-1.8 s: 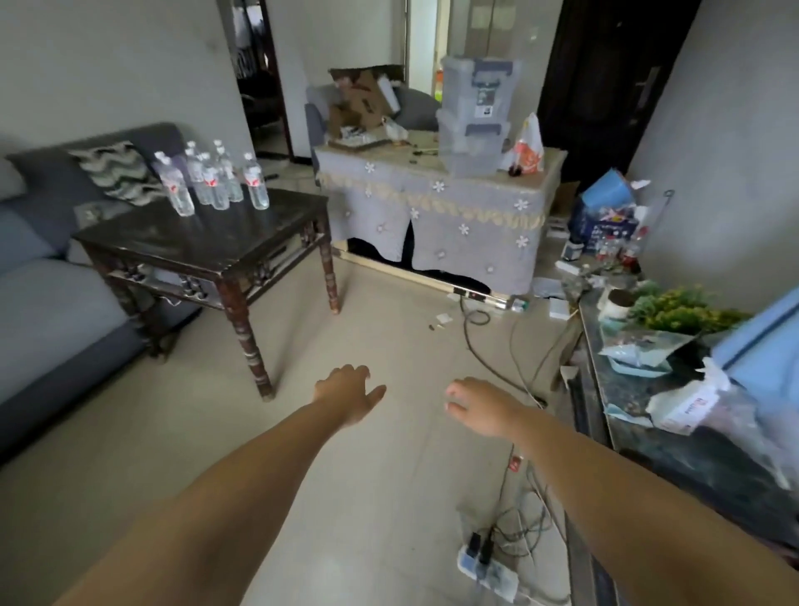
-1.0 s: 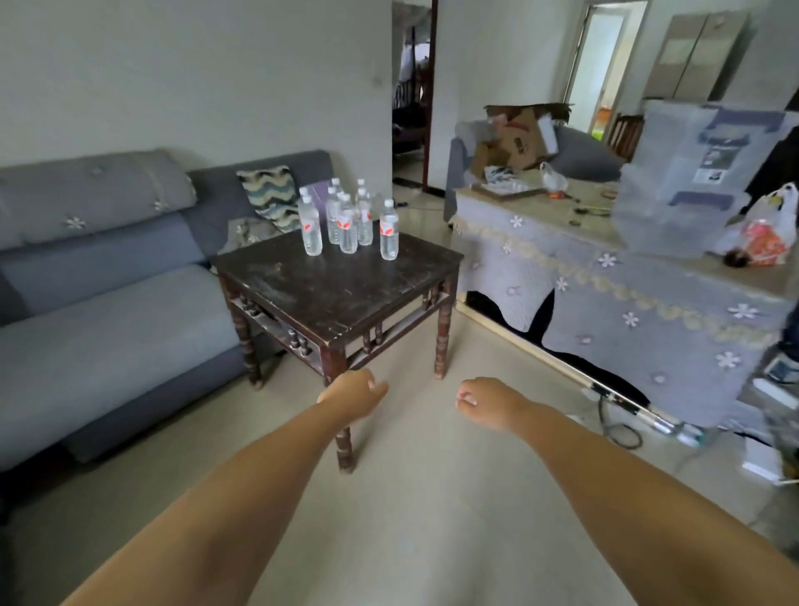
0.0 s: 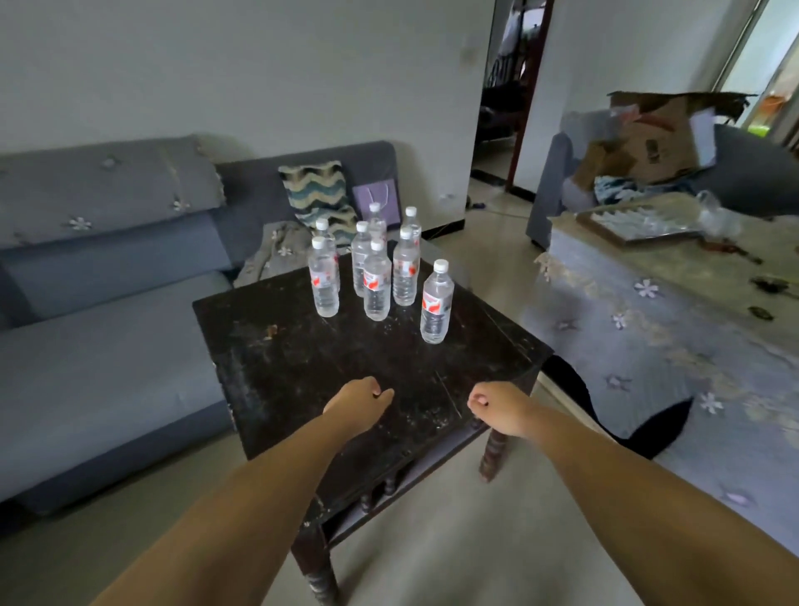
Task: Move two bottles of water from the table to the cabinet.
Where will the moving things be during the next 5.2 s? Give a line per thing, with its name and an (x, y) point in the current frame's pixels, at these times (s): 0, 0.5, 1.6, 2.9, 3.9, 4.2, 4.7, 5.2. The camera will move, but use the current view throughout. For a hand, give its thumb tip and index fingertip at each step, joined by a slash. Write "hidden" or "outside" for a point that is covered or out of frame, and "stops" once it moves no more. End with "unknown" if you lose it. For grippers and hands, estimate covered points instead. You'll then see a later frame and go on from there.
clear water bottle with red label: (377, 282) (377, 282) (407, 299) outside hidden hidden hidden hidden
clear water bottle with red label: (436, 304) (436, 304) (460, 316) outside hidden hidden hidden hidden
left hand: (390, 388)/(377, 394) (386, 302)/(376, 303) (419, 300)/(399, 301) outside unknown
right hand: (471, 400)/(475, 408) (448, 321)/(459, 311) (444, 321)/(465, 317) outside unknown

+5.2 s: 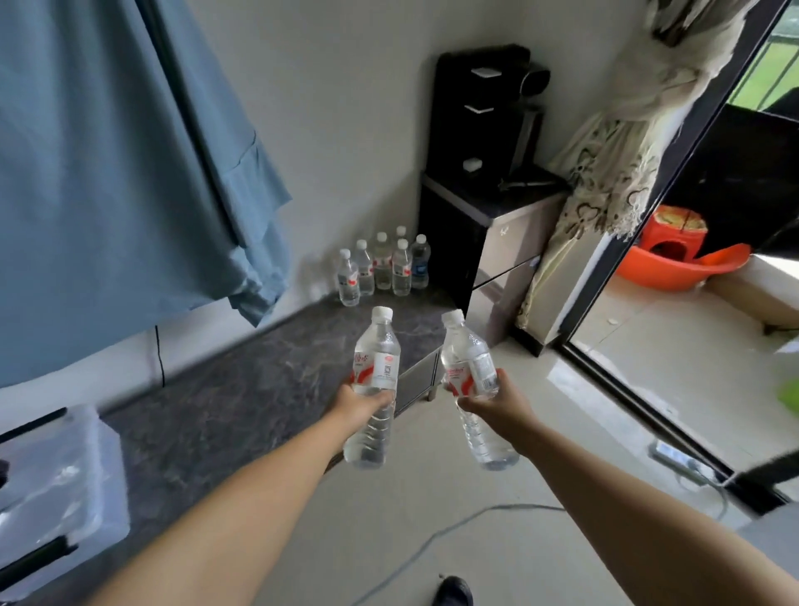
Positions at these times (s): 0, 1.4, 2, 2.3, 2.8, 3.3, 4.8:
clear water bottle with red label: (373, 387) (369, 267) (366, 276) (368, 263) (368, 263) (368, 263) hidden
clear water bottle with red label: (476, 391) (387, 258) (383, 266) (384, 253) (384, 253) (384, 253) hidden
left hand: (394, 397)/(383, 391) (378, 278)/(369, 272) (376, 288)/(367, 283) (377, 284)/(366, 276) (374, 269)/(357, 267) (298, 350)/(274, 357) unknown
right hand: (456, 402)/(475, 379) (381, 280)/(391, 273) (382, 285)/(391, 280) (391, 271)/(396, 271) (396, 248)/(398, 254) (321, 306)/(320, 308) unknown

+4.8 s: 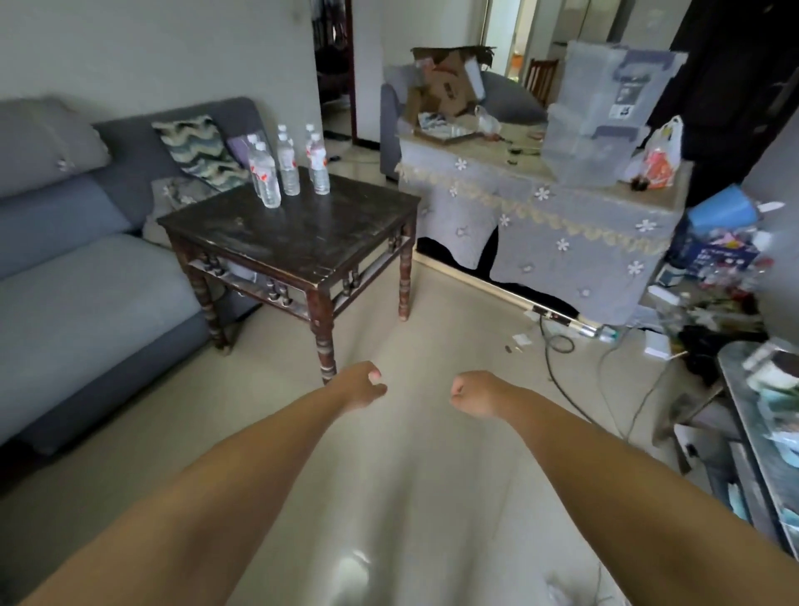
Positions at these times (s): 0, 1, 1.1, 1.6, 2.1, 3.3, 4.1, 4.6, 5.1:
clear water bottle with red label: (267, 176) (267, 176) (267, 176) (267, 176) (267, 176) (293, 167) (418, 176) (523, 209) (571, 270)
clear water bottle with red label: (318, 166) (318, 166) (318, 166) (318, 166) (318, 166) (331, 168) (461, 187) (574, 238) (580, 314)
left hand: (382, 387)/(375, 379) (379, 225)/(375, 231) (377, 220)/(373, 227) (327, 198)/(325, 204) (291, 182)/(267, 186) (291, 161)/(290, 168) (429, 176)/(427, 180) (539, 210)/(535, 219) (578, 278)/(585, 288)
right hand: (454, 396)/(459, 401) (416, 224)/(418, 230) (412, 214)/(413, 221) (361, 190)/(366, 198) (331, 174)/(332, 176) (323, 170)/(326, 168) (450, 185)/(461, 187) (561, 229)/(580, 241) (581, 303)/(595, 323)

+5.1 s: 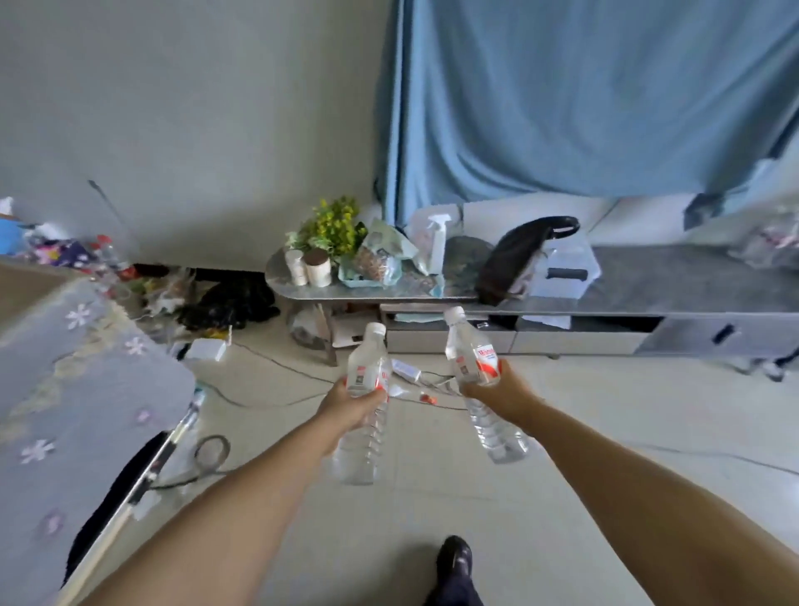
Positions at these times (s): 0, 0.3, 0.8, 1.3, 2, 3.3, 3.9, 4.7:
clear water bottle with red label: (363, 404) (516, 423) (780, 471) outside outside outside outside outside
clear water bottle with red label: (484, 386) (667, 457) outside outside outside outside outside outside
left hand: (386, 392)/(375, 388) (547, 420)/(530, 404) outside/(778, 458) outside outside outside outside outside
right hand: (456, 387)/(471, 373) (629, 449)/(655, 438) outside outside outside outside outside outside

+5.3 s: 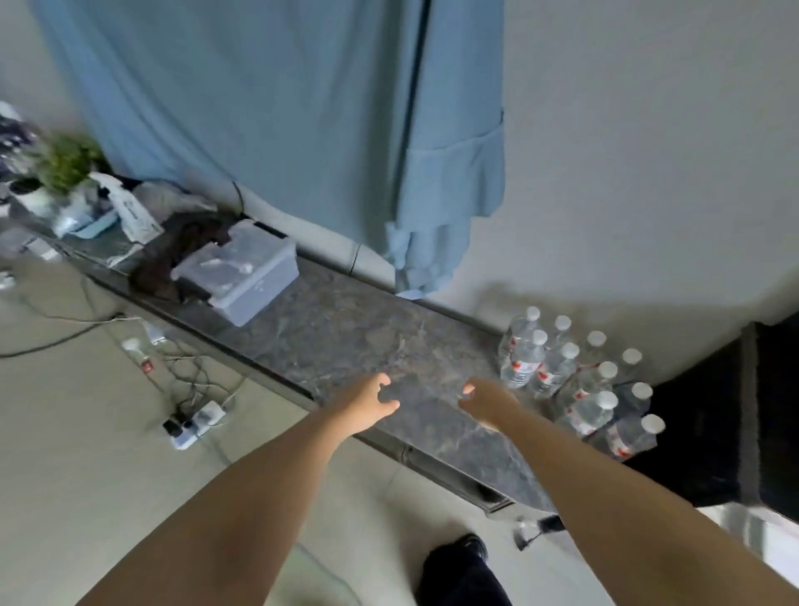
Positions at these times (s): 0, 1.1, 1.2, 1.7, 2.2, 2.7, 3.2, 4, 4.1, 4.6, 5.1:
left hand: (398, 402)/(386, 382) outside outside outside outside outside outside unknown
right hand: (460, 399)/(464, 390) outside outside outside outside outside outside unknown

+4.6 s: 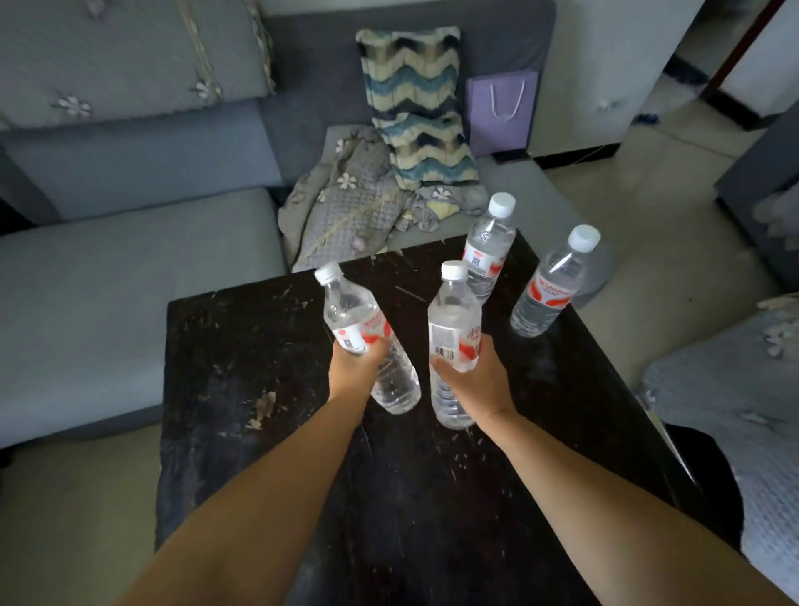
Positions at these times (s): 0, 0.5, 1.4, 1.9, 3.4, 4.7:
clear water bottle with red label: (367, 340) (403, 467) hidden hidden hidden hidden
clear water bottle with red label: (454, 346) (540, 523) hidden hidden hidden hidden
left hand: (385, 339)/(371, 330) (434, 462)/(412, 431) unknown
right hand: (428, 359)/(457, 338) (504, 509)/(547, 493) unknown

